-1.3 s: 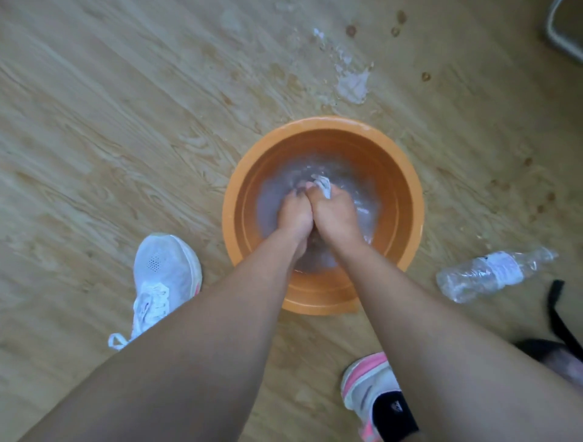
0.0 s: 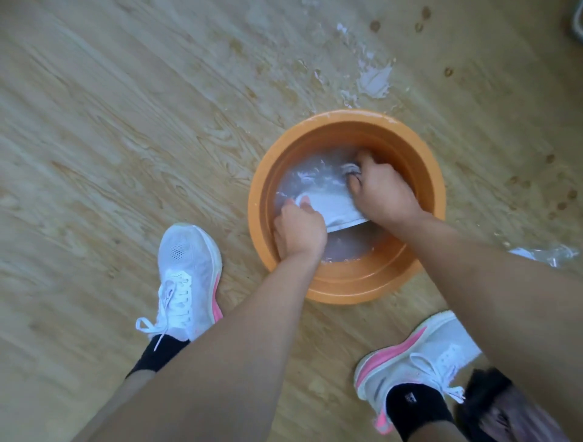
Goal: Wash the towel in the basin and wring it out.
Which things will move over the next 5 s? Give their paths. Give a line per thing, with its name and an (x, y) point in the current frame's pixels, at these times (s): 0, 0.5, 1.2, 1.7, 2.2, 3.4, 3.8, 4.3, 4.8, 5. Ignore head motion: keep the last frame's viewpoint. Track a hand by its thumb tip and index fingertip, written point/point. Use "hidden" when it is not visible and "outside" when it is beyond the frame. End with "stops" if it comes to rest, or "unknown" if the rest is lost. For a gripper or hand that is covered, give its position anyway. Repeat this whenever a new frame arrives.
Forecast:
small white towel: (334, 206) (338, 179) (340, 181) (335, 213) (347, 176) (335, 210) (350, 185) (353, 202) (400, 204) (390, 177)
left hand: (304, 198)/(297, 199) (331, 191)/(338, 209) (325, 175)/(337, 196) (320, 198)/(319, 220) (328, 173)/(340, 197) (311, 186)/(300, 201) (346, 186)/(348, 206) (330, 190)/(322, 185) (278, 265)/(330, 228) (273, 249)/(311, 230)
right hand: (357, 174)/(363, 171) (331, 179)/(334, 188) (326, 176)/(322, 194) (342, 180)/(348, 182) (333, 170)/(336, 182) (358, 180)/(360, 180) (342, 180)/(339, 185) (374, 190)/(348, 189) (367, 171)/(375, 206) (356, 172)/(351, 204)

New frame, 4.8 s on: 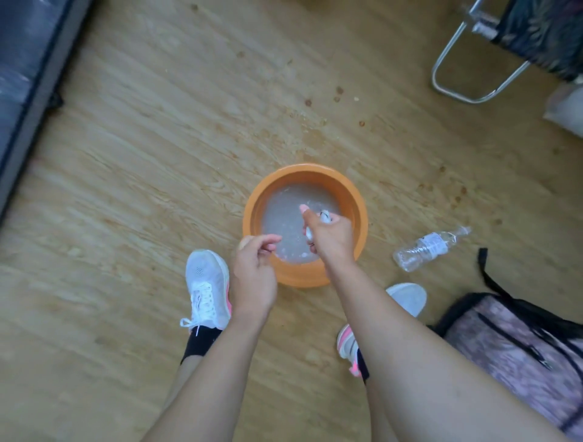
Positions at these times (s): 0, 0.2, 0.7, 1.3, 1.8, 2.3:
small white towel: (321, 221) (314, 208) (300, 231) (293, 217) (291, 224) (285, 229)
left hand: (259, 262)/(283, 240) (257, 255)/(275, 242) (308, 226)/(309, 220) (297, 205)/(297, 219) (292, 217)/(295, 237) (291, 235)/(282, 221)
right hand: (301, 207)/(308, 224) (295, 208)/(297, 225) (309, 199)/(281, 228) (331, 220)/(328, 229) (323, 234)/(323, 223) (327, 245)/(333, 225)

